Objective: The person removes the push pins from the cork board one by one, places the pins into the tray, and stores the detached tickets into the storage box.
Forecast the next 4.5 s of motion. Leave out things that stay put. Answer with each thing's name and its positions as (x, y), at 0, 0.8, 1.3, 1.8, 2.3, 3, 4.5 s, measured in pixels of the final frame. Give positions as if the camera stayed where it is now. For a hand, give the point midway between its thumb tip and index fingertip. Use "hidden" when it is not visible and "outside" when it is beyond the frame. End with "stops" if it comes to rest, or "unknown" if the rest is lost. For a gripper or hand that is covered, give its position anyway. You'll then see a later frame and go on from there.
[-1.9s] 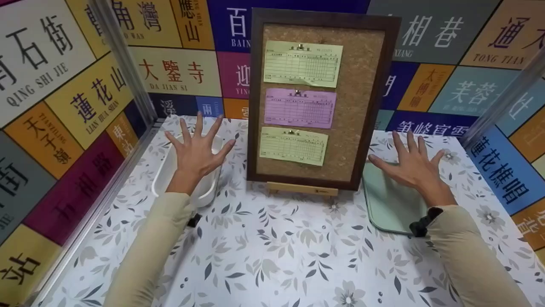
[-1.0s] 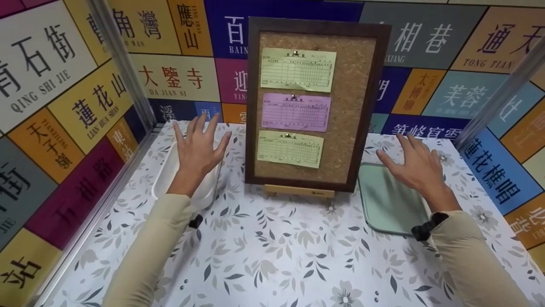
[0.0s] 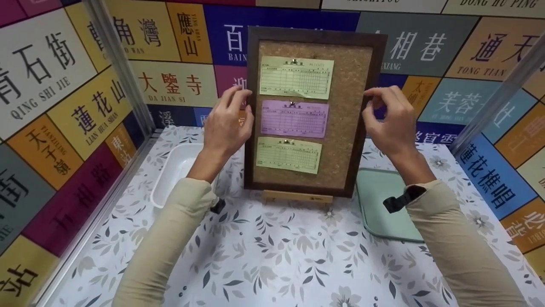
left hand: (256, 96) (269, 82) (270, 72) (269, 73) (271, 72) (269, 77) (270, 76)
right hand: (373, 94) (333, 87) (323, 81) (316, 73) (309, 68) (302, 63) (300, 64)

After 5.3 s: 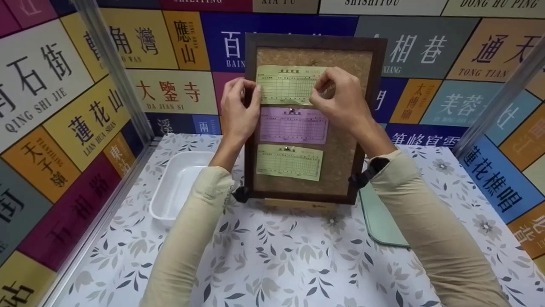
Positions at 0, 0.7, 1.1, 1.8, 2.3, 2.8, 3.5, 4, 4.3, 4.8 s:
yellow-green paper ticket: (291, 85) (273, 93) (264, 94) (231, 142) (221, 157) (211, 162) (209, 172) (201, 181) (200, 185) (201, 188)
metal push pin: (313, 89) (342, 108) (356, 119) (385, 140) (394, 156) (397, 165) (378, 180) (382, 186) (379, 190) (378, 198)
left hand: (264, 84) (247, 99) (236, 103) (202, 124) (197, 136) (199, 140) (206, 145) (196, 156) (195, 163) (196, 166)
right hand: (322, 87) (350, 105) (364, 117) (393, 137) (402, 154) (403, 162) (383, 178) (387, 184) (385, 189) (383, 195)

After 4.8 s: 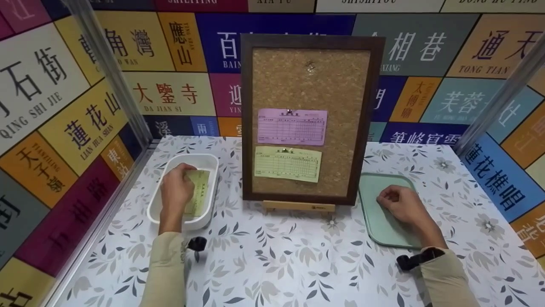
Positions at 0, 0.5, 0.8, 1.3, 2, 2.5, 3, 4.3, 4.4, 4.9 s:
yellow-green paper ticket: (197, 193) (194, 192) (192, 193) (186, 197) stops
left hand: (194, 169) (193, 167) (194, 169) (196, 164) (222, 146) (242, 132) (258, 123) (265, 125) stops
right hand: (383, 195) (383, 195) (383, 195) (388, 185) (382, 164) (363, 149) (341, 140) (305, 124) (304, 122) (299, 116)

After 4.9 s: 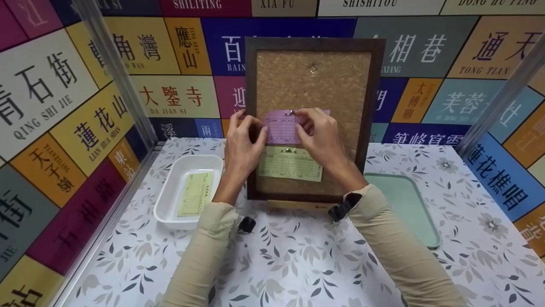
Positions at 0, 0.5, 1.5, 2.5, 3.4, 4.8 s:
purple paper ticket: (292, 128) (291, 128) (291, 129) (293, 128) (269, 140) (230, 157)
metal push pin: (292, 113) (292, 112) (291, 114) (308, 121) (341, 138) (385, 173)
left hand: (269, 124) (269, 123) (269, 124) (266, 125) (245, 133) (206, 141)
right hand: (302, 116) (300, 113) (297, 110) (316, 118) (348, 136) (392, 169)

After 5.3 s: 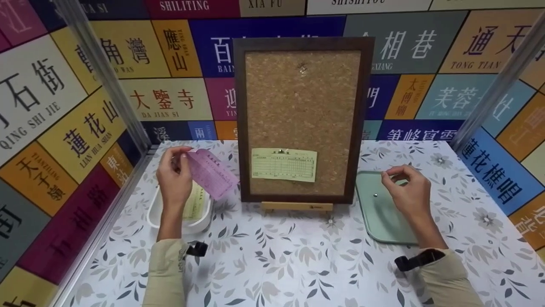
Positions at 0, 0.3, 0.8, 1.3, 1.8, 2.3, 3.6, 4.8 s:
purple paper ticket: (211, 174) (208, 172) (191, 186) (196, 195) (191, 204) stops
metal push pin: (383, 173) (384, 174) (383, 174) (381, 176) (384, 186) (379, 197) stops
left hand: (192, 149) (188, 150) (186, 158) (199, 169) (208, 173) (214, 176) (221, 167) (245, 153)
right hand: (390, 169) (390, 170) (388, 170) (387, 173) (390, 182) (386, 194) (388, 182) (374, 169)

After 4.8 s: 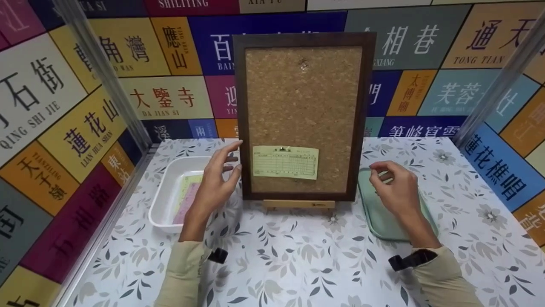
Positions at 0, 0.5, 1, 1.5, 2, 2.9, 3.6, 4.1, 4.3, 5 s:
metal push pin: (283, 149) (283, 149) (283, 149) (283, 149) (283, 149) (282, 150) (281, 151) (282, 151) (283, 151) (296, 157)
left hand: (246, 150) (254, 154) (257, 154) (257, 160) (261, 163) (262, 160) (263, 155) stops
right hand: (377, 166) (347, 165) (314, 164) (301, 157) (292, 152) (288, 148) (286, 147) (287, 148) (289, 149) (301, 154)

